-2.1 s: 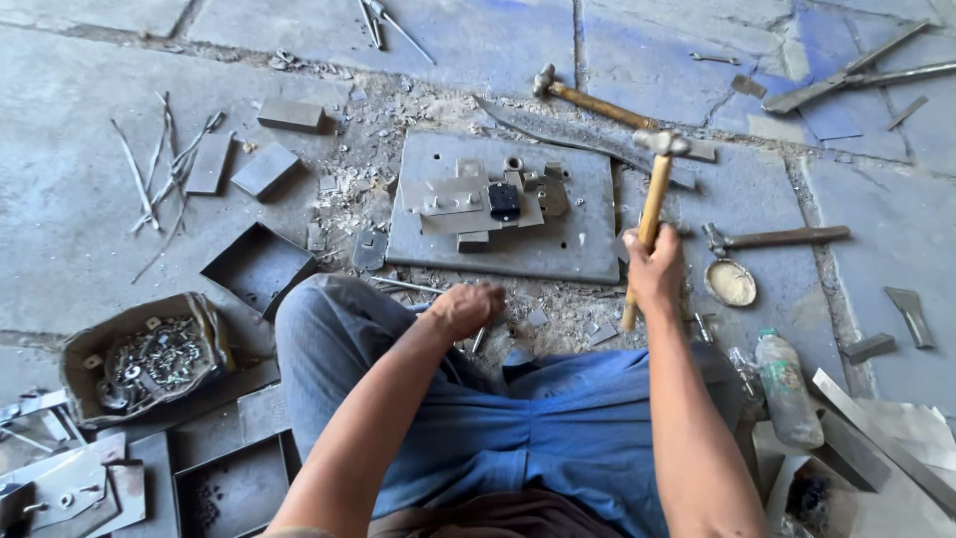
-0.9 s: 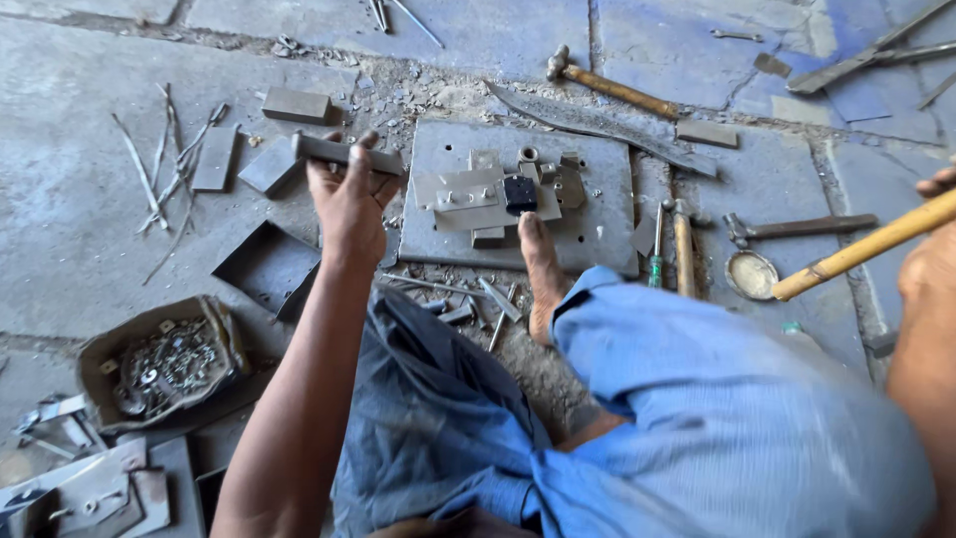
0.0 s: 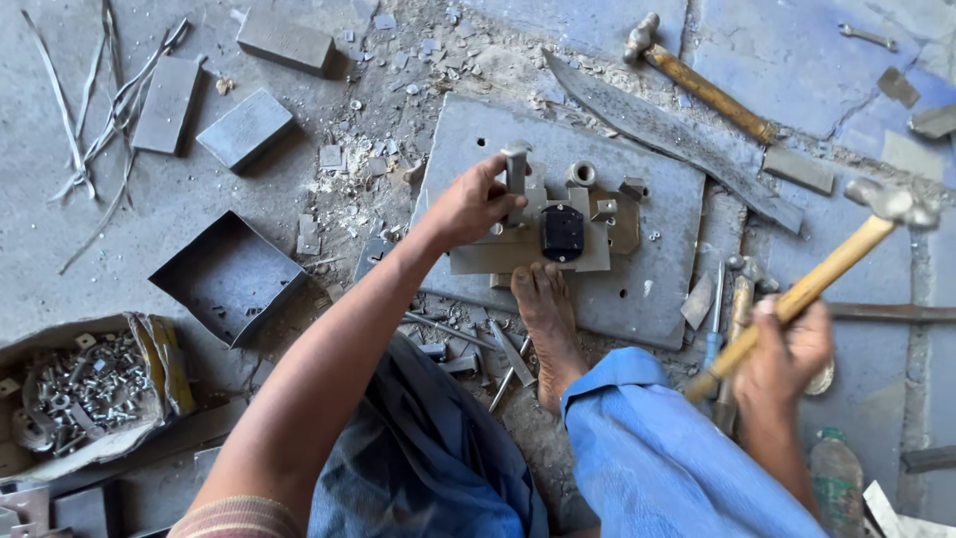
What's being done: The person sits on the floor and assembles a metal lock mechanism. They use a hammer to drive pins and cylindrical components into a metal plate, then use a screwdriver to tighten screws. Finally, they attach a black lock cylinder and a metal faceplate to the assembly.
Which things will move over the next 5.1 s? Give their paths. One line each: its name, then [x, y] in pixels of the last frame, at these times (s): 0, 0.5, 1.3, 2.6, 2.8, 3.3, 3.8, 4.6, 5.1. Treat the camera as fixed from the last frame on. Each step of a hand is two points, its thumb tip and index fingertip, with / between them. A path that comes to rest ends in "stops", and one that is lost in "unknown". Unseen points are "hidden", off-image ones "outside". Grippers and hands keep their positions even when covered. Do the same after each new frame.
ball-peen hammer with light wooden handle: [814, 284] [743, 246] [673, 199] [614, 175] [617, 193] [699, 280] [681, 322] [633, 364] [626, 337]
steel punch with flared head: [515, 182] [521, 180] [506, 164] [507, 193] [490, 179] [522, 230] [522, 269] [518, 260] [506, 267]
left hand: [521, 200]/[526, 169] [527, 199]/[529, 171] [516, 185]/[515, 148] [521, 223]/[510, 200] [512, 201]/[504, 179] [525, 245]/[540, 219] [517, 258]/[545, 249] [517, 270]/[533, 243] [505, 265]/[528, 245]
right hand: [765, 300]/[790, 283] [732, 267]/[754, 212] [658, 220]/[666, 163] [617, 219]/[616, 161] [625, 242]/[631, 183] [693, 324]/[714, 273] [667, 348]/[692, 307] [620, 375]/[633, 337] [612, 353]/[602, 321]

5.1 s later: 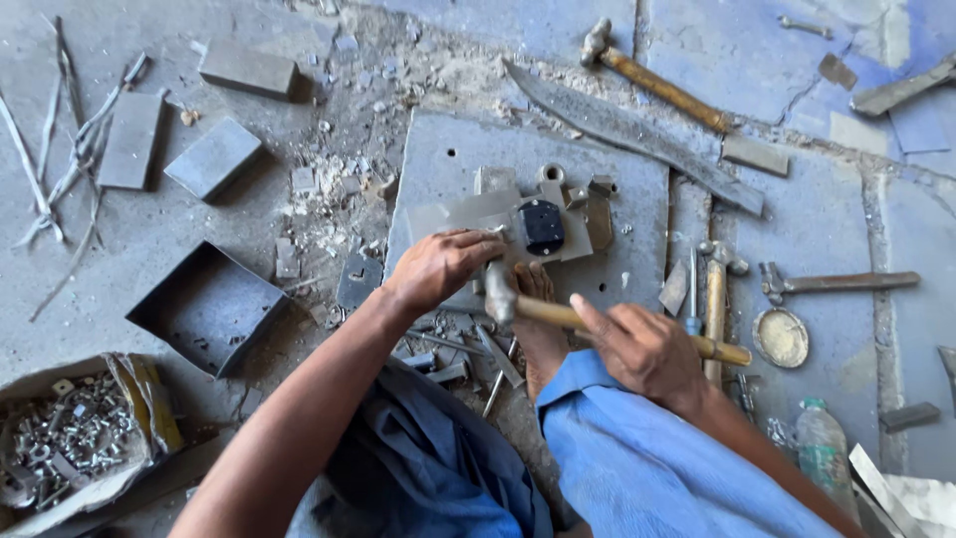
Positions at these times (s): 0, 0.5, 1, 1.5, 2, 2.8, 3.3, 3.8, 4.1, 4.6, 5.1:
ball-peen hammer with light wooden handle: [605, 326] [624, 355] [644, 401] [649, 300] [660, 301] [673, 292] [694, 287] [785, 258] [868, 327] [662, 273] [624, 338]
steel punch with flared head: [484, 269] [493, 275] [489, 270] [451, 165] [449, 205] [550, 177] [547, 179] [546, 180] [547, 181] [519, 154] [490, 216]
metal lock plate with black housing: [500, 235] [500, 235] [500, 235] [500, 235] [509, 229] [519, 223] stops
left hand: [483, 268]/[503, 246] [479, 264]/[504, 250] [485, 265]/[504, 244] [476, 158]/[468, 172] [473, 225]/[435, 226] [550, 204]/[534, 188] [546, 211]/[534, 193] [545, 215]/[531, 199] [546, 220]/[532, 200] [535, 172]/[525, 154] [508, 227]/[484, 223]
right hand: [593, 343]/[580, 313] [608, 362]/[619, 328] [627, 362]/[629, 335] [637, 309]/[659, 271] [648, 313]/[669, 277] [663, 301]/[684, 265] [680, 300]/[704, 271] [767, 269]/[772, 243] [772, 263]/[779, 243] [649, 287]/[658, 250] [618, 352]/[633, 323]

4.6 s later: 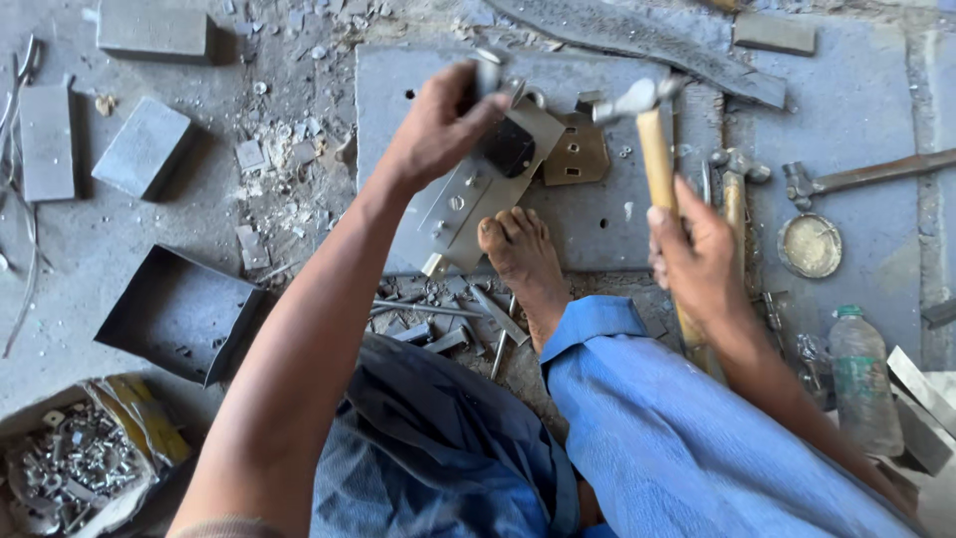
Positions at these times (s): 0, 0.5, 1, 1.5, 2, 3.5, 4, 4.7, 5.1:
ball-peen hammer with light wooden handle: [665, 202] [628, 271] [630, 271] [634, 268] [671, 263] [629, 266] [649, 250] [674, 193] [708, 82]
steel punch with flared head: [485, 82] [465, 161] [403, 109] [487, 150] [498, 188] [365, 125] [449, 159] stops
left hand: [506, 103]/[494, 81] [486, 171]/[460, 169] [412, 97]/[418, 74] [503, 170]/[504, 143] [500, 201]/[513, 169] [375, 120]/[358, 104] [466, 166]/[455, 132] [473, 173]/[462, 135] [474, 181]/[463, 146]
right hand: [650, 220]/[660, 175] [623, 288]/[638, 254] [616, 294]/[632, 257] [626, 289]/[645, 251] [670, 280]/[686, 245] [628, 295]/[639, 264] [646, 278]/[663, 247] [665, 208]/[664, 169] [555, 157]/[545, 102]

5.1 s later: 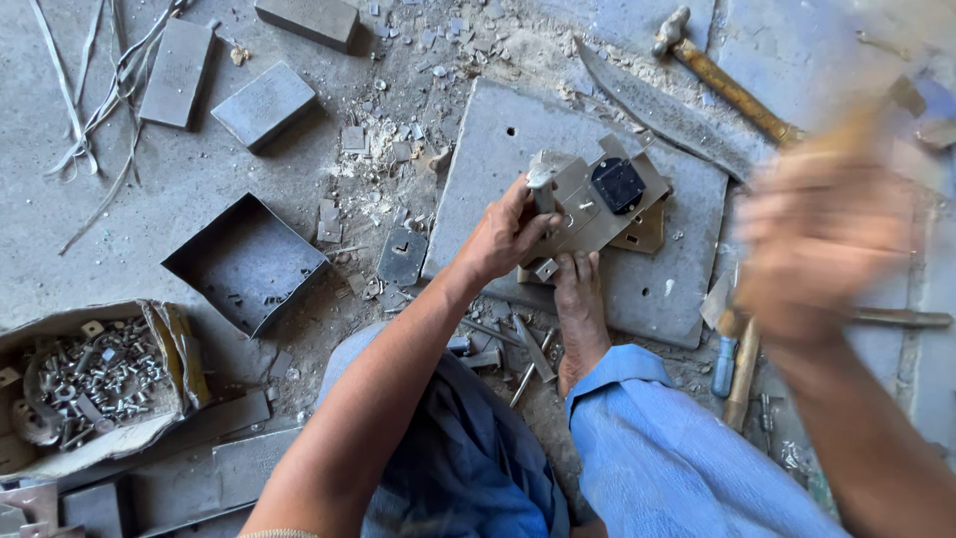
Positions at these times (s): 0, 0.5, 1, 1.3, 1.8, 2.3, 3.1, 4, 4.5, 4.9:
ball-peen hammer with light wooden handle: [822, 187] [741, 230] [767, 259] [775, 259] [908, 276] [745, 279] [748, 289] [719, 299] [686, 334] [676, 332]
steel punch with flared head: [542, 191] [528, 168] [573, 188] [571, 187] [582, 195] [567, 149] [598, 207] [577, 166] [503, 123] [509, 149]
metal lock plate with black housing: [583, 211] [583, 211] [583, 211] [583, 211] [583, 211] [583, 211] [583, 211] [583, 211] [583, 211] [595, 182]
left hand: [555, 219]/[552, 186] [536, 185]/[518, 139] [581, 206]/[580, 190] [581, 207]/[579, 180] [585, 220]/[580, 197] [571, 172]/[576, 157] [587, 232]/[590, 203] [572, 192]/[572, 174] [524, 135]/[501, 157] [533, 164]/[504, 184]
right hand: [664, 216]/[665, 169] [729, 240]/[748, 196] [758, 273]/[778, 234] [765, 280]/[782, 239] [746, 237]/[757, 188] [732, 276]/[747, 229] [739, 297]/[752, 253] [707, 317]/[730, 275] [675, 346]/[693, 311] [664, 348]/[687, 316]

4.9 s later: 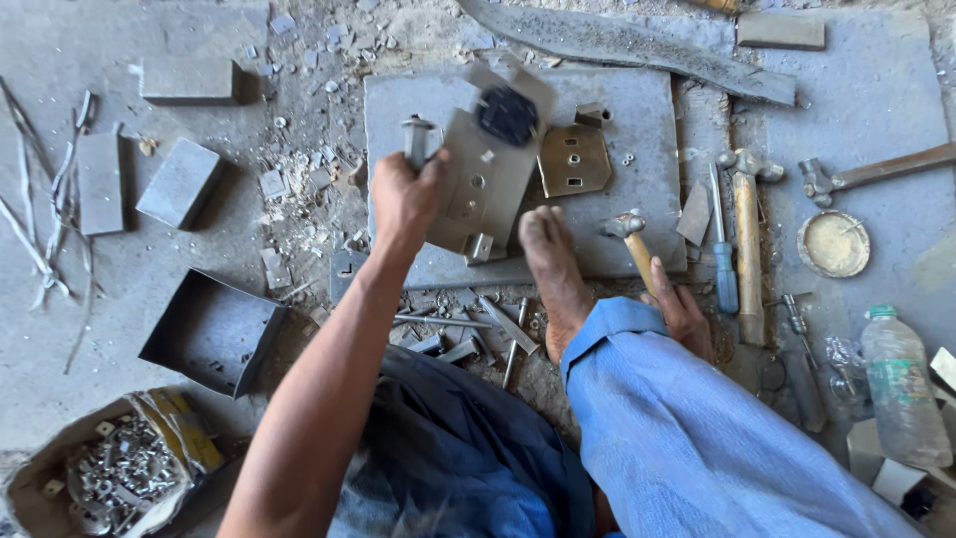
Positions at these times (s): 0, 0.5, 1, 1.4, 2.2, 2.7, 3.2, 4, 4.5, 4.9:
ball-peen hammer with light wooden handle: [651, 279] [667, 278] [673, 277] [678, 271] [800, 181] [768, 174] [683, 195] [714, 207] [732, 198] [867, 272]
steel punch with flared head: [415, 146] [442, 228] [451, 133] [494, 139] [497, 160] [490, 165] [501, 132] [527, 161] [528, 167] [532, 175]
metal lock plate with black housing: [487, 161] [462, 178] [442, 187] stops
left hand: [443, 155]/[426, 182] [475, 217]/[469, 227] [466, 147]/[461, 134] [494, 167]/[495, 152] [501, 191]/[502, 187] [492, 196]/[469, 196] [503, 153]/[518, 132] [532, 198]/[516, 152] [531, 206]/[520, 156] [528, 211]/[522, 165]
right hand: [644, 298]/[658, 259] [643, 291]/[659, 251] [641, 289]/[655, 251] [658, 286]/[672, 249] [679, 158]/[695, 89] [577, 179]/[572, 125] [683, 199]/[705, 145] [691, 226]/[712, 174] [712, 223]/[735, 167] [671, 229]/[686, 170]

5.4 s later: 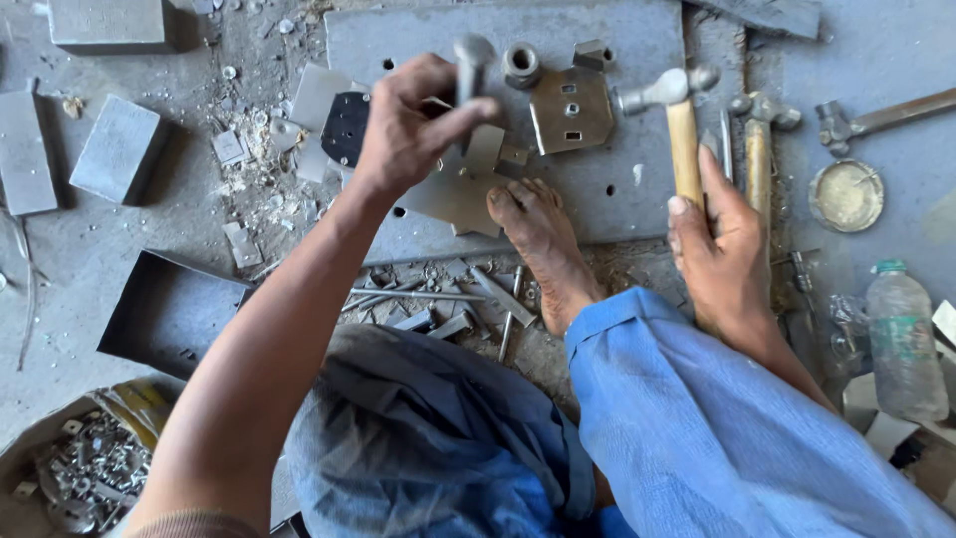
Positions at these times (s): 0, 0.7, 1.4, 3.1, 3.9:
ball-peen hammer with light wooden handle: [689, 187] [654, 254] [659, 247] [673, 332] [633, 258]
steel punch with flared head: [469, 87] [375, 296] stops
metal lock plate with black housing: [406, 152] [407, 164] [409, 158] [285, 161] [413, 124]
left hand: [491, 117]/[476, 91] [465, 199]/[452, 180] [464, 172]/[456, 167] [234, 308]/[269, 251] [395, 143]/[405, 146]
right hand: [669, 214]/[693, 155] [640, 256]/[657, 218] [638, 253]/[656, 213] outside [630, 290]/[632, 241]

